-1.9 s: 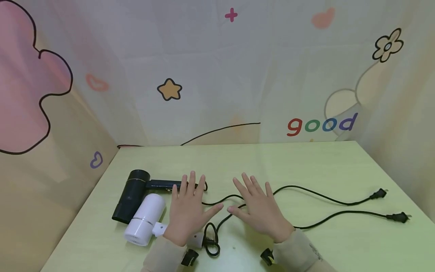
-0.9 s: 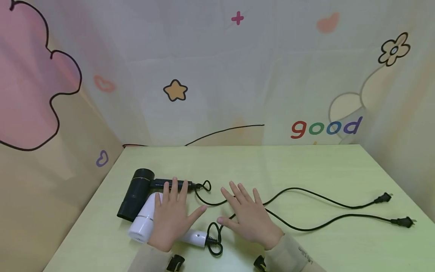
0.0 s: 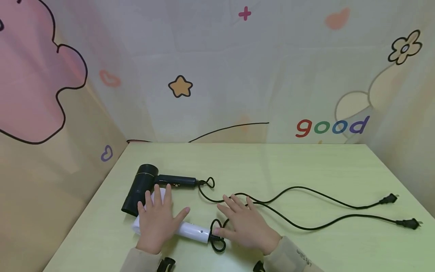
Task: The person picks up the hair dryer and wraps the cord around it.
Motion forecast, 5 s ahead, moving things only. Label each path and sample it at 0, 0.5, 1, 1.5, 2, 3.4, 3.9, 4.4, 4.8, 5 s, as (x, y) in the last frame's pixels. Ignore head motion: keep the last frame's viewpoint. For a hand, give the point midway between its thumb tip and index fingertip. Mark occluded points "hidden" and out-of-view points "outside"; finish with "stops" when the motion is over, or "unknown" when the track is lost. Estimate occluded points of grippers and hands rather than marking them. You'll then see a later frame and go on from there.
white hair dryer with black cord: (165, 221) (165, 221) (167, 222) (175, 227) (192, 217) (230, 179) (231, 181) (234, 193) (235, 206) (233, 212)
left hand: (183, 192) (174, 193) (165, 202) (169, 208) (178, 191) (203, 158) (203, 159) (210, 167) (213, 174) (212, 178)
right hand: (218, 211) (218, 223) (228, 228) (236, 224) (256, 203) (263, 216) (258, 207) (257, 213) (264, 206) (265, 199)

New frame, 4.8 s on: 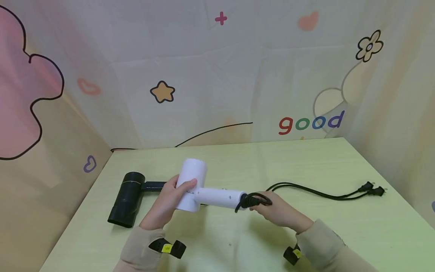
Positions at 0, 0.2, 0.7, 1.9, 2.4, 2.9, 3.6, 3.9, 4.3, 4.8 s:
white hair dryer with black cord: (198, 193) (196, 199) (196, 209) (201, 207) (200, 202) (198, 194) (192, 182) stops
left hand: (199, 176) (198, 180) (198, 188) (198, 185) (195, 181) (191, 175) (183, 167) (183, 166) (181, 166) (185, 167)
right hand: (251, 203) (251, 196) (253, 188) (254, 180) (255, 185) (255, 194) (253, 210) (252, 218) (248, 219) (245, 209)

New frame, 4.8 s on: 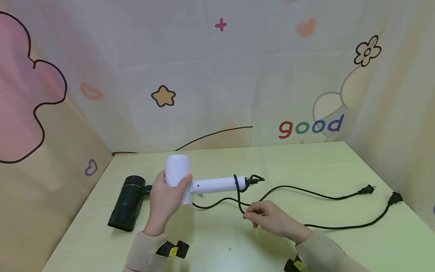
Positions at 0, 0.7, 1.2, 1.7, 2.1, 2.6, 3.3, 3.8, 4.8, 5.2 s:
white hair dryer with black cord: (192, 185) (195, 188) (196, 192) (202, 197) (208, 201) (210, 201) (209, 195) (205, 191) (196, 186) (194, 187)
left hand: (185, 171) (187, 172) (191, 173) (198, 176) (204, 179) (204, 179) (200, 176) (196, 172) (186, 169) (185, 171)
right hand: (245, 212) (248, 195) (251, 185) (250, 182) (250, 182) (252, 184) (254, 192) (252, 200) (244, 210) (241, 207)

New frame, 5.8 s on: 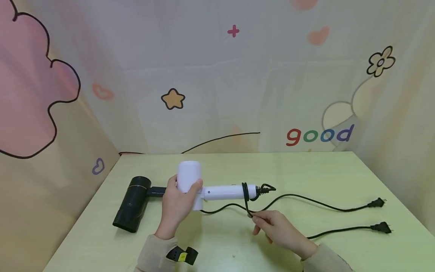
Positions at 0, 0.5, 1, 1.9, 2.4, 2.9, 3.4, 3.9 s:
white hair dryer with black cord: (203, 192) (204, 194) (205, 197) (214, 205) (217, 206) (216, 198) (209, 193) (203, 190)
left hand: (195, 175) (197, 176) (201, 178) (212, 183) (214, 183) (209, 178) (201, 174) (194, 173)
right hand: (250, 212) (255, 209) (263, 199) (260, 192) (261, 194) (257, 196) (255, 204) (255, 212)

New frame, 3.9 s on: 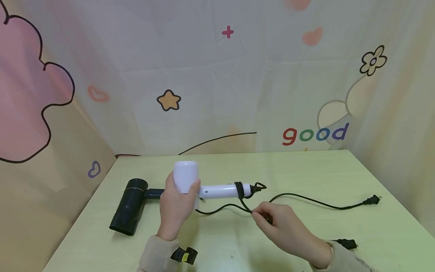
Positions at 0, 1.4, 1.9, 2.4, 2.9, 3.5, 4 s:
white hair dryer with black cord: (200, 191) (198, 192) (199, 193) (201, 197) (206, 206) (211, 213) (214, 214)
left hand: (191, 174) (191, 175) (194, 176) (198, 178) (204, 184) (209, 188) (211, 188)
right hand: (252, 212) (254, 217) (256, 210) (262, 202) (260, 194) (258, 184) (257, 184)

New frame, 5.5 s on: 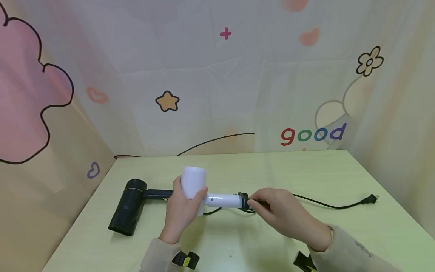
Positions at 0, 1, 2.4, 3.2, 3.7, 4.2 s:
white hair dryer with black cord: (207, 198) (200, 194) (192, 188) (196, 192) (200, 199) (205, 207)
left hand: (198, 179) (191, 175) (183, 171) (190, 175) (198, 179) (203, 183)
right hand: (249, 201) (246, 219) (247, 213) (252, 208) (257, 197) (257, 195)

